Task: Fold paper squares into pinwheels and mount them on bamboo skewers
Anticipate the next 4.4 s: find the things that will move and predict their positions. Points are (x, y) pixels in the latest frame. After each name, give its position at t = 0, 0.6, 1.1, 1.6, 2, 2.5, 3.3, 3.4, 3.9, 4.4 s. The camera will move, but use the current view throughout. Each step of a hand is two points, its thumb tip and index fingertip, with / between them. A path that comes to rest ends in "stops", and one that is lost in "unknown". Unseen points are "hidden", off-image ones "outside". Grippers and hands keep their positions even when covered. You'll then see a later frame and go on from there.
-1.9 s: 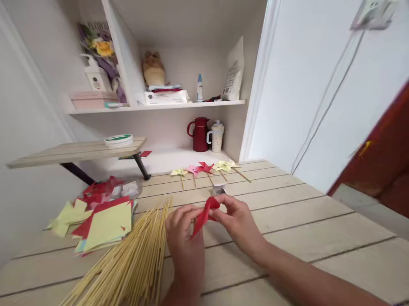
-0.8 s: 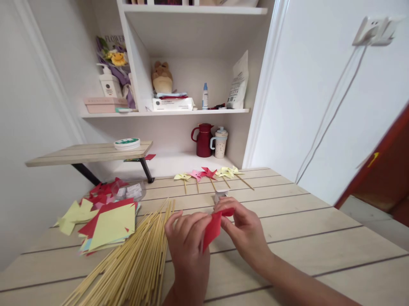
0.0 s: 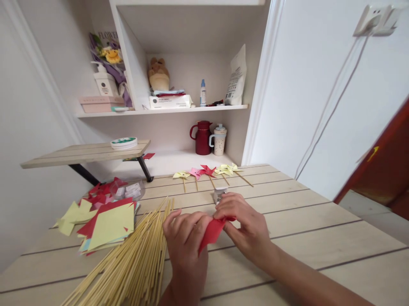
red paper pinwheel: (213, 229) (214, 231) (216, 229) (236, 207) (221, 221) (218, 223) (220, 226) (221, 224) stops
left hand: (201, 226)/(214, 223) (205, 226)/(215, 226) (200, 228)/(214, 223) (153, 239)/(154, 228) (82, 281)/(90, 271) outside/(137, 274) (154, 289)/(165, 288) (158, 293)/(165, 294) outside outside
right hand: (221, 217)/(215, 220) (218, 218)/(219, 219) (225, 216)/(216, 221) (242, 204)/(242, 207) (224, 219)/(223, 221) stops

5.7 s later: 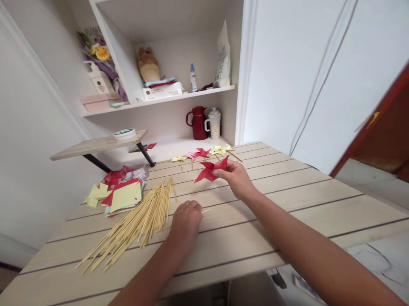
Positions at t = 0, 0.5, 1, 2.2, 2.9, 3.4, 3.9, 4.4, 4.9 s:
red paper pinwheel: (211, 171) (214, 164) (216, 161) (214, 169) (208, 188) (206, 195) stops
bamboo skewer: (203, 212) (204, 208) (206, 194) (188, 180) (191, 180) (187, 182) (199, 188) (201, 190) (202, 191)
left hand: (196, 213)/(199, 215) (194, 210)/(199, 213) (199, 198)/(202, 202) (190, 184)/(191, 188) (191, 185)/(195, 184) (187, 188)/(190, 181) (193, 196)/(201, 188) (193, 199)/(203, 192) (193, 200)/(203, 192)
right hand: (212, 172)/(214, 170) (215, 167)/(215, 165) (217, 162)/(217, 162) (218, 167)/(222, 167) (210, 186)/(208, 190) (214, 187)/(207, 190) stops

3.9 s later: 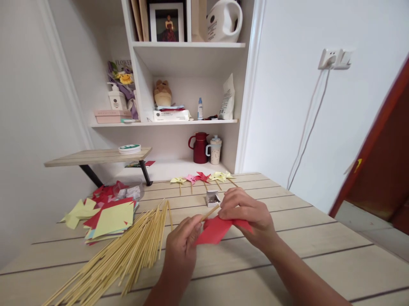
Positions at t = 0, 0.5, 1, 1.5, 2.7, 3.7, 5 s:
bamboo skewer: (204, 218) (206, 220) (207, 221) (207, 222) (209, 222) (204, 225) (204, 229)
left hand: (198, 227)/(206, 218) (197, 230)/(208, 223) (197, 231)/(208, 223) (197, 231)/(208, 222) (195, 232)/(204, 223) (192, 232)/(203, 225) (195, 233)/(200, 224)
right hand: (224, 218)/(219, 219) (224, 223)/(217, 222) (226, 221)/(218, 221) (226, 218)/(219, 221) (223, 222)/(231, 218) (224, 216)/(220, 219) (231, 224)/(223, 218)

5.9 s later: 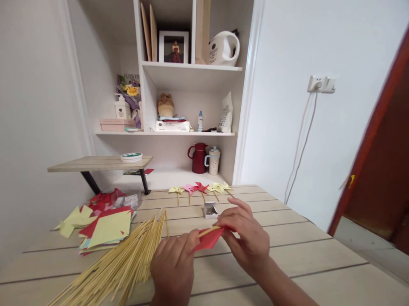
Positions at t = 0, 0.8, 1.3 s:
red paper pinwheel: (211, 236) (188, 212) (178, 209)
bamboo skewer: (201, 234) (186, 236) (181, 253)
left hand: (194, 241)/(198, 232) (191, 224)/(195, 232) (183, 222)/(186, 226)
right hand: (224, 224)/(219, 229) (226, 199)/(222, 201) (183, 252)/(181, 247)

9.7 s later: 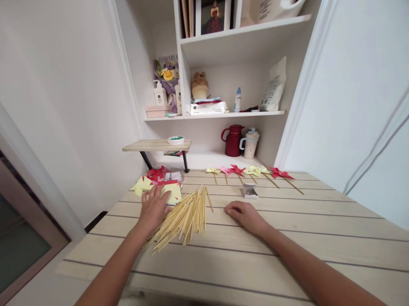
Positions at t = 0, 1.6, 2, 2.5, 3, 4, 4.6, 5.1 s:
yellow paper square: (171, 193) (164, 192) (165, 194) (160, 192) (169, 187) (203, 176) (241, 203) (237, 199)
left hand: (166, 206)/(170, 194) (161, 197)/(166, 201) (159, 198)/(164, 201) (154, 195)/(159, 197) (168, 190)/(174, 191) (166, 194)/(172, 194) (234, 196)/(245, 195) (231, 194)/(233, 189)
right hand: (228, 210)/(226, 215) (229, 212)/(227, 216) (229, 211)/(227, 216) (222, 193)/(218, 191) (177, 191)/(175, 190) (211, 180)/(208, 181) (262, 200)/(251, 200) (264, 194)/(257, 183)

